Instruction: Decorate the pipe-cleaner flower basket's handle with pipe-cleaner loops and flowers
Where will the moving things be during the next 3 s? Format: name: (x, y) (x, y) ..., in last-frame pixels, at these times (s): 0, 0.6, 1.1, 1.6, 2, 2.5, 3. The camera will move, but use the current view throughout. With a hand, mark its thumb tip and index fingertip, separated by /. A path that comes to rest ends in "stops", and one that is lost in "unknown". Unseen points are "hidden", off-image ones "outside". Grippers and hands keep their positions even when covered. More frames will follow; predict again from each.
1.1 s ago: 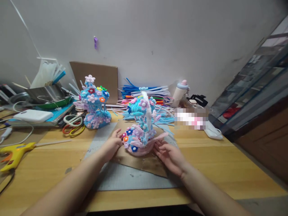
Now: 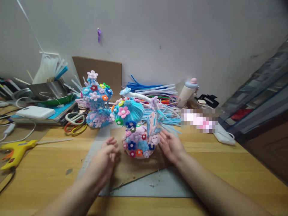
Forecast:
left hand: (117, 150)/(115, 138) (119, 141)/(119, 128) (122, 164)/(121, 151) (122, 168)/(129, 148) (120, 159)/(131, 146) (125, 163)/(136, 152) (136, 167)/(141, 155)
right hand: (162, 131)/(160, 129) (164, 141)/(160, 137) (159, 123)/(153, 122) (157, 134)/(156, 125) (162, 150)/(155, 149) (158, 155)/(151, 153) (156, 151)/(150, 144)

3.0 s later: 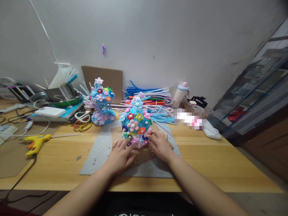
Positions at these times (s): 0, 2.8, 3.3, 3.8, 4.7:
right hand: (150, 141)/(145, 136) (155, 137)/(152, 133) (154, 137)/(150, 134) (154, 137)/(150, 134) (155, 134)/(153, 130)

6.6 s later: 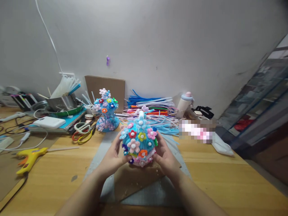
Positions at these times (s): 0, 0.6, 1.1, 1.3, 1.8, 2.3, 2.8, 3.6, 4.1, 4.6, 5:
pipe-cleaner flower basket with pink base and white handle: (140, 141) (140, 138) (142, 132) (143, 130) (144, 127) (144, 127) (142, 134) (140, 141) stops
left hand: (131, 155)/(125, 130) (126, 144)/(125, 128) (131, 123)/(128, 120) (133, 118)/(130, 121) (131, 109)/(133, 117) (133, 111)/(132, 117) (131, 129)/(130, 126) (117, 125)/(111, 118) (140, 122)/(138, 116) (140, 124)/(138, 120) (142, 125)/(142, 115)
right hand: (153, 153)/(155, 131) (158, 148)/(157, 128) (160, 128)/(163, 123) (161, 126)/(161, 122) (165, 116)/(165, 117) (164, 115)/(164, 116) (157, 131)/(159, 126) (164, 131)/(164, 131) (149, 124)/(148, 114) (146, 124)/(147, 123) (141, 126)/(141, 116)

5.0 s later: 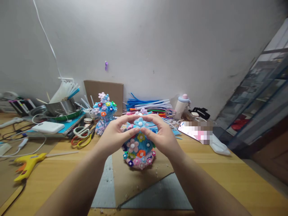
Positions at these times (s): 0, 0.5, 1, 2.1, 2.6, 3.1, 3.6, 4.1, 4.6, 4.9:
left hand: (141, 128)/(141, 118) (141, 131)/(141, 124) (146, 134)/(142, 127) (147, 135)/(138, 123) (140, 135)/(138, 124) (140, 132)/(141, 128) (117, 122)/(116, 114) (125, 136)/(124, 134) (122, 134)/(125, 131) (124, 159)/(129, 128)
right hand: (140, 129)/(140, 119) (139, 124)/(142, 123) (141, 129)/(144, 128) (139, 131)/(138, 133) (147, 134)/(147, 127) (144, 131)/(144, 126) (169, 120)/(162, 118) (158, 125)/(153, 124) (155, 134)/(152, 132) (163, 153)/(155, 126)

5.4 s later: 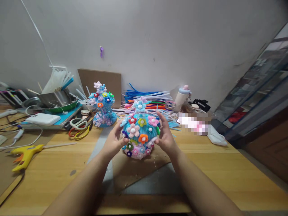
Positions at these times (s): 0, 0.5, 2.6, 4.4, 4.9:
pipe-cleaner flower basket with pink base and white handle: (140, 130) (140, 124) (134, 135) (136, 129) (135, 131)
left hand: (129, 138)/(128, 119) (132, 122)/(131, 110) (124, 157)/(118, 147) (103, 109)/(98, 105) (138, 104)/(139, 102)
right hand: (157, 140)/(157, 112) (155, 123)/(158, 103) unknown

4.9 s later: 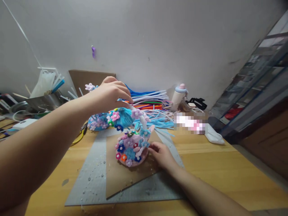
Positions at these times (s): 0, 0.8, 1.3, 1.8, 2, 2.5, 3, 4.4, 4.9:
pipe-cleaner flower basket with pink base and white handle: (130, 135) (129, 134) (128, 134) (134, 130) (142, 132) (164, 139) (176, 146) (197, 163) (143, 131)
left hand: (131, 108)/(132, 106) (129, 99)/(129, 103) (133, 99)/(134, 103) (132, 161)/(133, 154) (136, 167)/(129, 142) (136, 165)/(129, 142) (136, 165)/(129, 143) (136, 165)/(129, 143) (138, 165)/(126, 136)
right hand: (148, 148)/(147, 150) (152, 138)/(153, 135) (139, 113)/(134, 112) (147, 120)/(145, 119) (159, 129)/(156, 128) (187, 144)/(183, 142) (200, 160)/(196, 153) unknown

